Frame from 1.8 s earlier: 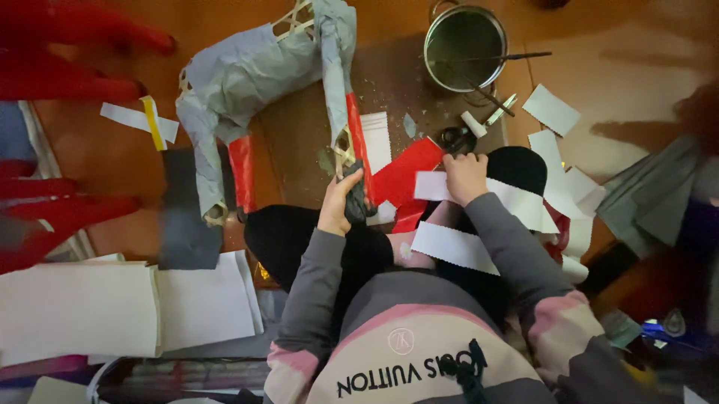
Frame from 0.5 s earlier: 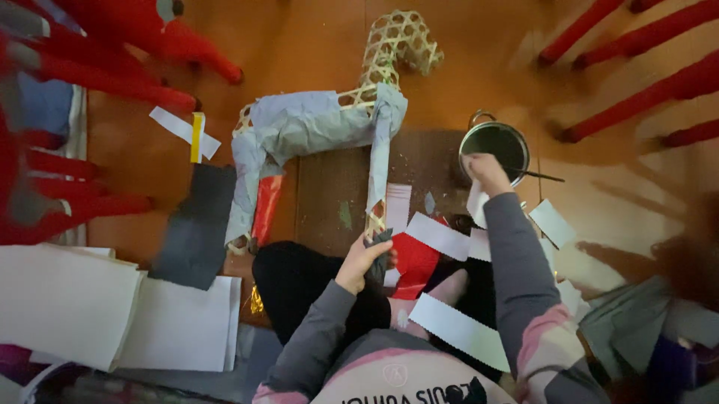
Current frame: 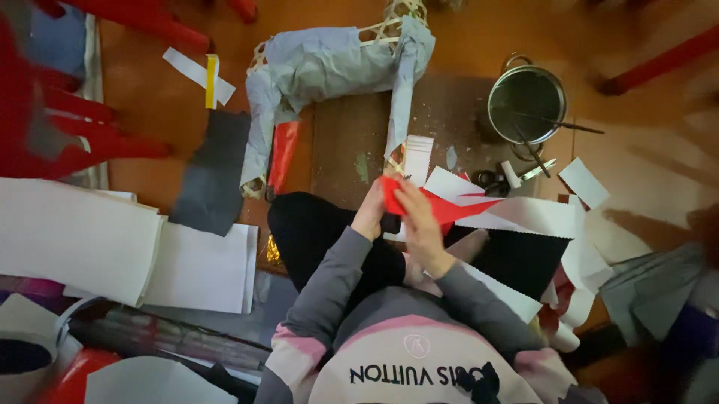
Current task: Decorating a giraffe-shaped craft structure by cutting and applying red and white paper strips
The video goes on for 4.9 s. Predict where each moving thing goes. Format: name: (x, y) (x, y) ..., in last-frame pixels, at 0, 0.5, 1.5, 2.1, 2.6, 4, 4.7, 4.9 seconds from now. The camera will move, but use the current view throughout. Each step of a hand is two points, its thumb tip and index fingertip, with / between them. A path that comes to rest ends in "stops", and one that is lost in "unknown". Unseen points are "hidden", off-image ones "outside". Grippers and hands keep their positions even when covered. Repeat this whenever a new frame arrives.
giraffe-shaped bamboo and paper frame: (343, 70) (352, 75) (351, 74) (354, 70) (355, 77) (347, 84) (351, 78) (340, 79)
red paper strip with white back: (449, 209) (440, 210) (443, 207) (448, 202) (403, 204) (449, 184) (362, 123) (420, 120)
left hand: (393, 172)/(395, 175) (367, 210)/(379, 212) (382, 205)/(373, 200) (414, 206)/(388, 186) (418, 202)/(396, 181) (404, 203)/(382, 186) (390, 122)/(356, 90) (456, 170)/(459, 119)
right hand: (404, 210)/(393, 190) (390, 218)/(382, 197) (417, 212)/(422, 206) (416, 212)/(412, 225) (390, 188)/(391, 190) (416, 198)/(408, 210) (381, 184)/(414, 147) (393, 181)/(404, 176)

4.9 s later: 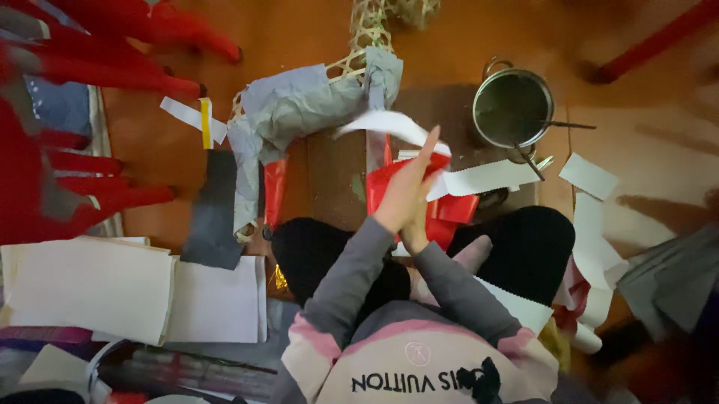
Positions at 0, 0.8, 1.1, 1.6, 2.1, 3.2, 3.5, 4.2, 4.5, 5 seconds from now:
giraffe-shaped bamboo and paper frame: (322, 101) (320, 104) (320, 109) (319, 110) (314, 109) (317, 118) (314, 115) (311, 122) (303, 129) (316, 129)
red paper strip with white back: (399, 132) (424, 171) (372, 190) (336, 111) (404, 154) (395, 142) (382, 147) (366, 178) (367, 186) (375, 191)
thin dark glue brush: (528, 160) (528, 160) (528, 160) (528, 160) (528, 160) (528, 160) (528, 160) (528, 160) (528, 160) (496, 190)
left hand: (441, 177)/(436, 128) (391, 196)/(365, 169) (401, 208)/(365, 167) (370, 133)/(352, 96) (386, 171)/(362, 154) (379, 137)/(346, 114) (387, 155)/(363, 139) (359, 134)/(356, 145) (362, 143)/(366, 140) (363, 143)/(365, 150)
right hand: (384, 193)/(395, 187) (398, 184)/(393, 180) (366, 170)/(369, 171) (364, 188)/(380, 152) (389, 166)/(388, 173) (392, 147)/(396, 173) (385, 149)/(384, 161) (366, 142)/(380, 124) (432, 162)/(433, 149) (482, 199)/(486, 185)

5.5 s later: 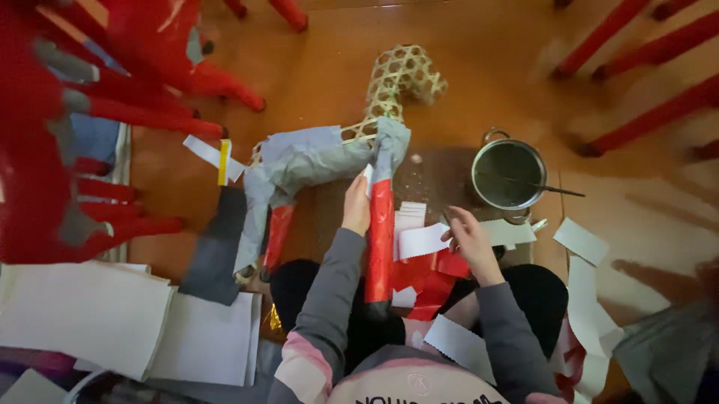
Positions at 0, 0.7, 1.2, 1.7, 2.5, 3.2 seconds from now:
giraffe-shaped bamboo and paper frame: (328, 159) (330, 166) (325, 167) (329, 166) (336, 176) (349, 151)
red paper strip with white back: (381, 219) (382, 223) (377, 232) (379, 261) (385, 250) (403, 224)
thin dark glue brush: (447, 219) (370, 211) (377, 207) (512, 218) (551, 235) (551, 235)
left hand: (368, 178)/(372, 167) (343, 181)/(366, 174) (345, 178)/(366, 171) (384, 204)/(375, 176) (338, 259)/(331, 231) (231, 257)/(230, 252)
right hand: (454, 220)/(451, 208) (394, 255)/(385, 228) (391, 244)/(386, 214) (514, 238)/(516, 226) (378, 192)/(384, 193) (396, 280)/(407, 256)

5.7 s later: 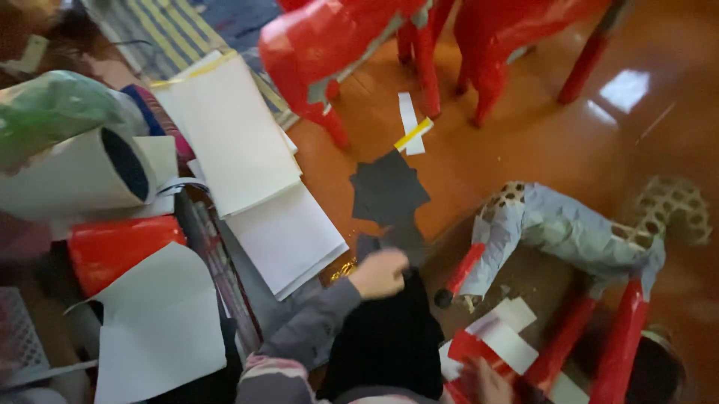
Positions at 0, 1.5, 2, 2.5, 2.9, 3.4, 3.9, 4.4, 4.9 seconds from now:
giraffe-shaped bamboo and paper frame: (579, 233) (579, 233) (584, 258) (585, 257) (579, 258) (571, 261) (570, 256) (576, 253) (575, 260)
red paper strip with white back: (511, 346) (511, 346) (511, 346) (511, 346) (511, 346) (511, 346) (511, 346) (511, 346) (500, 376)
dark gray paper square: (393, 247) (471, 325) (470, 302) (481, 323) (478, 331) (480, 341) (480, 338) (469, 329) (468, 328)
left hand: (400, 277)/(398, 269) (444, 290)/(453, 303) (469, 311)/(454, 293) (491, 308)/(476, 286) (494, 304)/(477, 275) (485, 321)/(476, 304) (482, 319)/(472, 303) (481, 311)/(473, 305) (478, 313)/(473, 305)

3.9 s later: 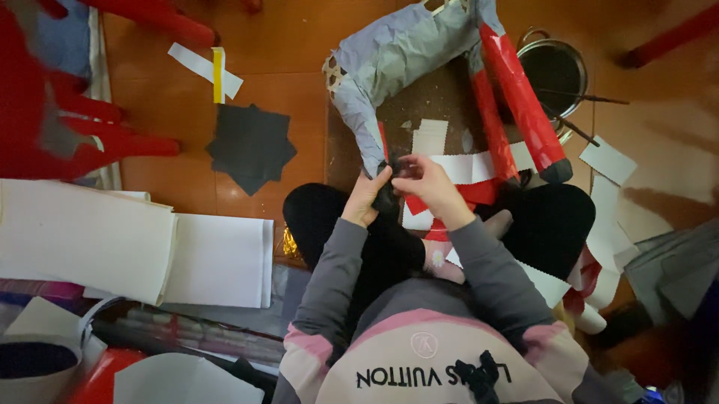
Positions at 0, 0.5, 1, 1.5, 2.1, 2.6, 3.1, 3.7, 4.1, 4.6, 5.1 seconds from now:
giraffe-shaped bamboo and paper frame: (413, 47) (411, 41) (409, 48) (406, 52) (398, 48) (401, 42) (398, 45) (402, 40) (403, 29) (421, 35) (421, 35)
red paper strip with white back: (470, 168) (470, 168) (462, 188) (545, 248) (627, 275) (540, 251) (532, 175) (511, 148) (570, 195) (442, 173) (430, 171)
dark gray paper square: (390, 189) (385, 188) (383, 189) (370, 189) (371, 192) (382, 189) (372, 181) (377, 171) (373, 162) (382, 185) (382, 185)
left hand: (389, 169)/(379, 162) (385, 164)/(378, 164) (381, 168)/(375, 165) (360, 168)/(362, 170) (351, 169)/(354, 169) (355, 161)/(354, 168) (354, 165)/(357, 166) (365, 158)/(371, 156) (360, 140)/(367, 147) (341, 157)/(349, 160) (358, 163)/(360, 169)
right hand: (387, 186)/(399, 164) (405, 171)/(396, 163) (409, 195)/(413, 189) (624, 242)/(628, 237) (688, 267)/(679, 243) (556, 252)/(573, 238) (562, 114)/(559, 115) (518, 86)/(507, 84) (580, 178)/(544, 135) (382, 169)/(366, 152) (399, 180)/(392, 168)

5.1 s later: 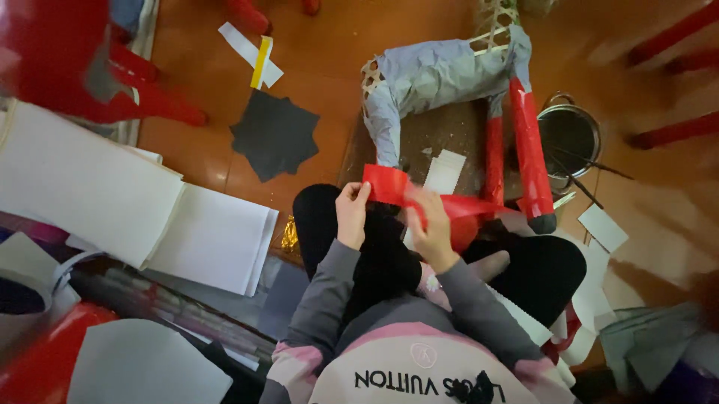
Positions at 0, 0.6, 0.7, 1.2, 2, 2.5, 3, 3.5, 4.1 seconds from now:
red paper strip with white back: (433, 202) (429, 182) (429, 184) (432, 185) (455, 200) (427, 111) (432, 139) (394, 181) (445, 153)
left hand: (367, 182)/(367, 188) (366, 191)/(365, 200) (371, 193)/(367, 197) (411, 194)/(392, 180) (403, 190)/(370, 162) (459, 145)/(468, 120) (408, 182)/(382, 164) (414, 192)/(382, 166) (437, 176)/(432, 141)
right hand: (406, 209)/(401, 197) (417, 193)/(421, 183) (417, 193)/(423, 184) (419, 191)/(421, 193) (380, 174)/(389, 180) (387, 183)/(409, 167) (412, 177)/(410, 191) (381, 169)/(389, 175) (406, 164)/(410, 163)

